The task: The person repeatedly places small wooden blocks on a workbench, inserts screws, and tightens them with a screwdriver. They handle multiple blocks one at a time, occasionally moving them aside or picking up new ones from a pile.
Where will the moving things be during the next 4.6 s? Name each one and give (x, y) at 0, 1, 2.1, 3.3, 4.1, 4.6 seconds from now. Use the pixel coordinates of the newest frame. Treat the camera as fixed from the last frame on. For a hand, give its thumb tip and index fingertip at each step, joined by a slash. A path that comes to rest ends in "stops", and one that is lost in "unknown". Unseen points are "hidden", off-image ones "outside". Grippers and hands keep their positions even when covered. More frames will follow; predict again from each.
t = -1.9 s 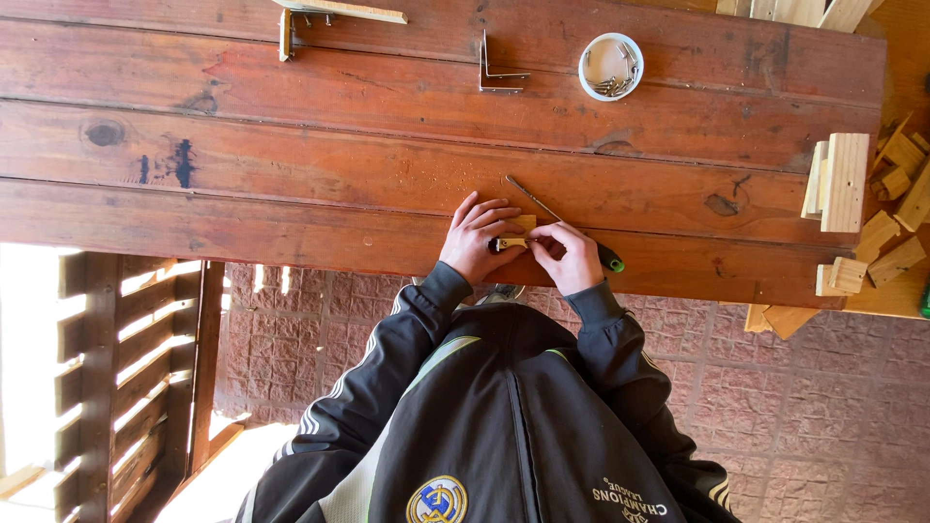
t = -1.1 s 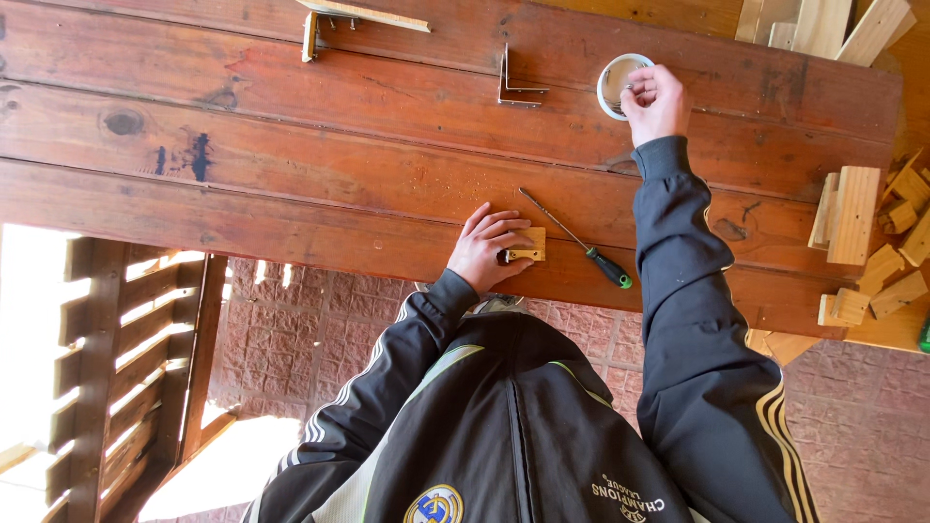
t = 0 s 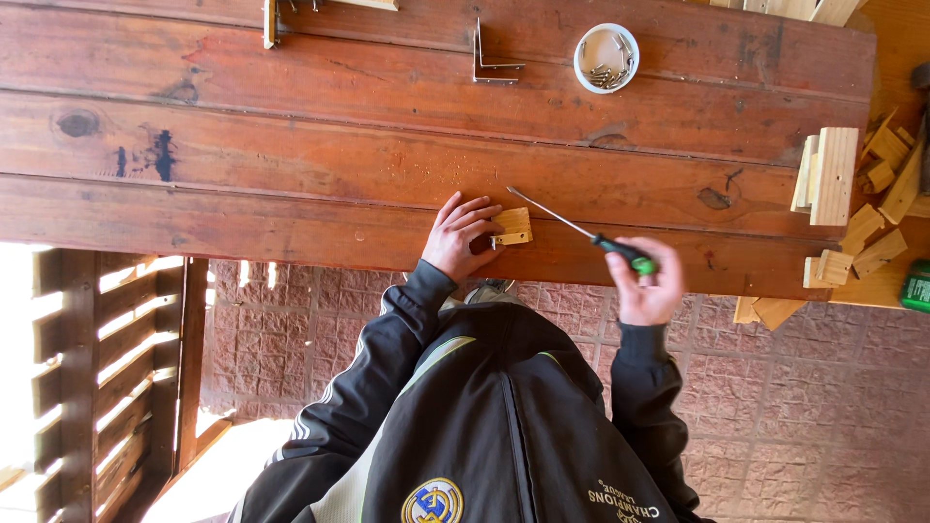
green and black screwdriver: (593, 238) (540, 227) (501, 235) (524, 230) (547, 218) (609, 211)
right hand: (609, 253)/(636, 240) (561, 221)/(573, 183) (503, 231)/(484, 201) (543, 232)/(518, 188) (575, 221)/(562, 173) (637, 225)/(661, 219)

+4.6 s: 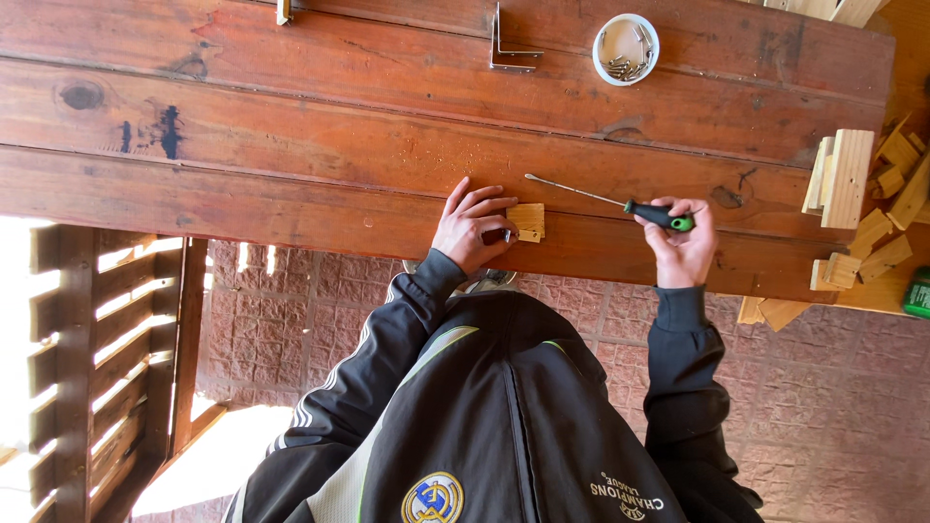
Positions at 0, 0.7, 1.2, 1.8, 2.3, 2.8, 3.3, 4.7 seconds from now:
green and black screwdriver: (622, 205) (584, 213) stops
metal angle bracket: (516, 235) (513, 235) (509, 231) (512, 236) (512, 235) (497, 223) (483, 120) (497, 58)
left hand: (515, 238)/(512, 233) (513, 236)/(508, 230) (517, 239)/(511, 216) (513, 242)/(509, 219) (517, 248)/(508, 222) (508, 233)/(496, 219) (484, 150)/(479, 104) (499, 244)/(501, 184)
right hand: (650, 220)/(675, 215) (526, 236)/(530, 224) (521, 227)/(528, 222) (627, 59)/(627, 56) (574, 169)/(571, 158) (516, 238)/(516, 231) (509, 133)/(503, 126) (536, 242)/(534, 202)

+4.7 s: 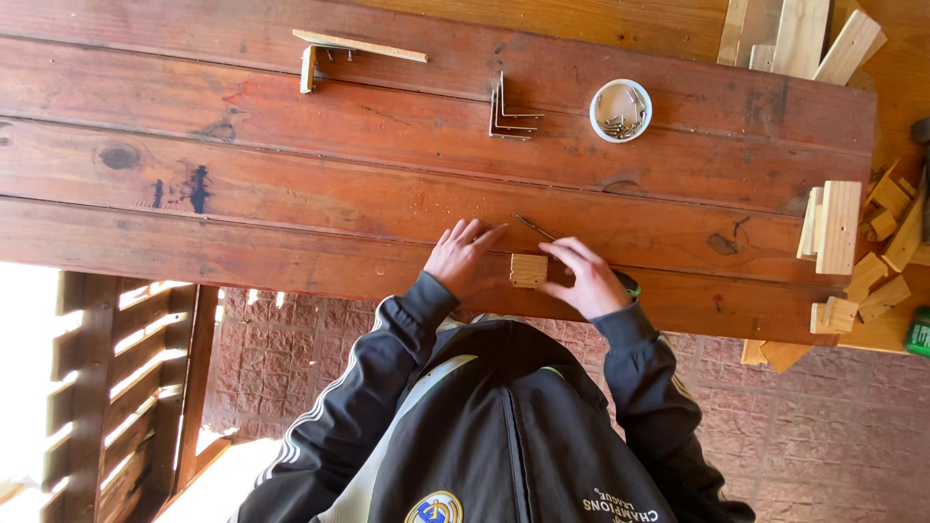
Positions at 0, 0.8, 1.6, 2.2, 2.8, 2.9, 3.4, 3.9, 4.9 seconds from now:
green and black screwdriver: (559, 243) (559, 243) (559, 243) (559, 243) (584, 252) (568, 267) stops
small square wooden block: (527, 270) (733, 246) (846, 222) (851, 214) stops
long wooden plank: (360, 46) (360, 46) (360, 46) (360, 46) (360, 46) (360, 46) (360, 46) (369, 36) (491, 252)
small pale wooden block: (308, 68) (308, 68) (308, 68) (308, 68) (308, 68) (308, 68) (308, 68) (324, 63) (432, 230)
metal angle bracket: (321, 52) (321, 52) (321, 52) (321, 52) (321, 52) (321, 52) (321, 52) (339, 47) (456, 252)
left hand: (505, 285)/(506, 228) (697, 241)/(725, 217) (808, 210)/(861, 189) (659, 254)/(669, 239) (477, 249)/(472, 237) (451, 237)/(441, 225) (331, 90)/(290, 36) (332, 75)/(318, 52) (440, 228)/(435, 210)
right hand: (541, 284)/(539, 246) (714, 267)/(760, 253) (821, 240)/(861, 240) (670, 256)/(683, 241) (588, 260)/(602, 236) (571, 241)/(586, 219) (418, 63)/(406, 21) (408, 59)/(402, 42) (513, 253)/(505, 230)

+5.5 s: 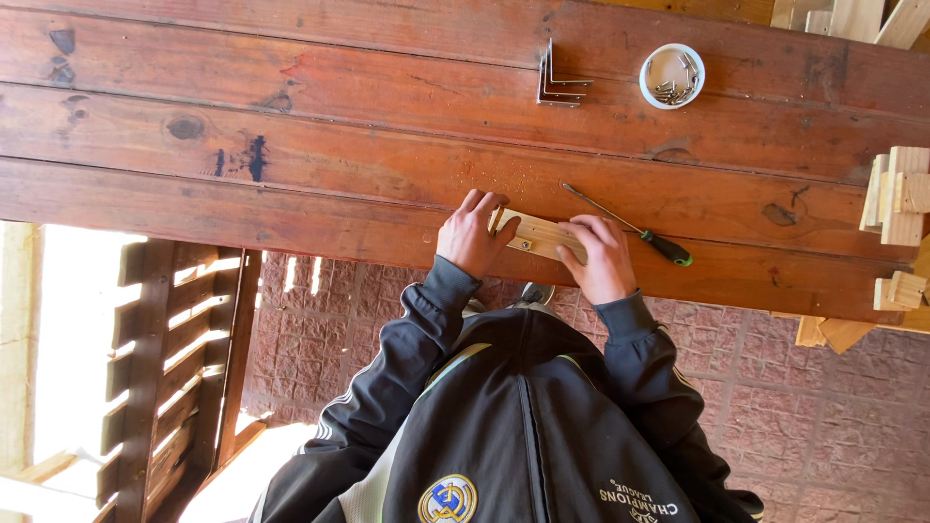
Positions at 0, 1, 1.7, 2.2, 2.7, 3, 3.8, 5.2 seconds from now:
green and black screwdriver: (638, 230) (638, 230) (638, 230) (638, 230) (636, 228) (670, 235) (568, 237) (533, 235)
left hand: (517, 223)/(506, 203) (488, 248)/(493, 210) (482, 249)/(490, 204) (484, 254)/(486, 184) (521, 267)/(520, 258) (524, 252)/(521, 251) (531, 250)/(530, 244) (529, 247)/(530, 243)
right hand: (561, 251)/(560, 228) (496, 244)/(502, 238) (506, 246)/(507, 237) (531, 242)/(533, 219) (650, 256)/(661, 234) (703, 247)/(724, 236) (588, 257)/(632, 248) (586, 256)/(609, 234)

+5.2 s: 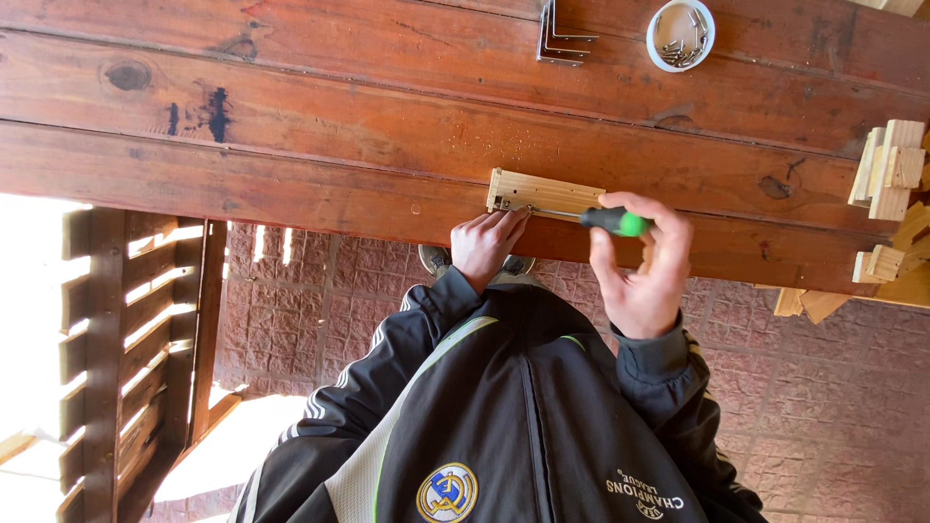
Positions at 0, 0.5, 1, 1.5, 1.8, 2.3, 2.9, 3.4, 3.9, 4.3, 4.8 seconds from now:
green and black screwdriver: (587, 218) (597, 223) (600, 232) (642, 217) (681, 202) (650, 214) (658, 212) (677, 190) (607, 173) (584, 180) (572, 184)
left hand: (523, 218)/(524, 213) (529, 218)/(523, 214) (528, 217)/(520, 213) (530, 216)/(522, 215) (539, 204)/(546, 206) (651, 105)/(652, 94) (685, 96)/(693, 81) (470, 226)/(466, 144) (492, 214)/(499, 170) (484, 220)/(494, 176) (490, 217)/(493, 175)
right hand: (595, 232)/(622, 208) (611, 240)/(611, 203) (598, 248)/(607, 206) (661, 217)/(683, 195) (714, 201)/(736, 191) (662, 228)/(680, 215) (674, 225)/(694, 208) (719, 192)/(726, 172) (626, 171)/(640, 144) (594, 180)/(611, 150) (577, 186)/(593, 157)

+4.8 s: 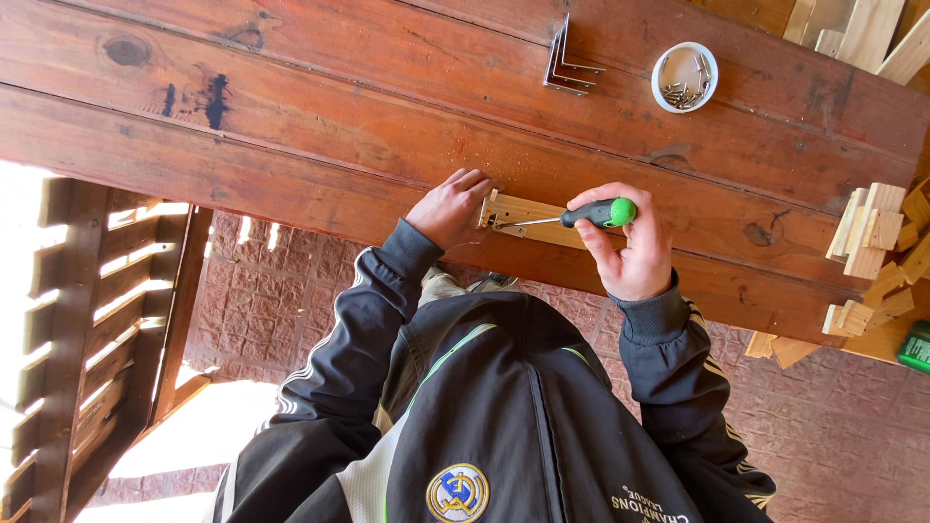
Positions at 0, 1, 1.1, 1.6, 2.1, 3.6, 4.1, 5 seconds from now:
green and black screwdriver: (570, 218) (556, 211) (558, 211) (587, 216) (603, 204) stops
long wooden plank: (543, 222) (542, 222) (544, 222) (543, 224) (543, 223) (543, 223) (532, 224) (690, 244)
small pale wooden block: (487, 209) (486, 208) (486, 209) (486, 208) (486, 208) (485, 211) (484, 209) (561, 226)
metal angle bracket: (504, 227) (504, 227) (504, 227) (504, 226) (506, 227) (507, 227) (517, 244) (551, 247)
left hand: (485, 233)/(492, 192) (487, 231)/(490, 194) (487, 231)/(490, 195) (486, 230)/(487, 195) (484, 231)/(489, 194) (486, 232)/(490, 197) (520, 236)/(523, 201) (548, 231)/(552, 211)
right hand: (575, 220)/(593, 194) (562, 210)/(574, 177) (583, 215)/(577, 172) (612, 224)/(610, 203) (625, 220)/(632, 206) (633, 133)/(633, 121) (549, 254)/(557, 211) (675, 277)/(716, 253)

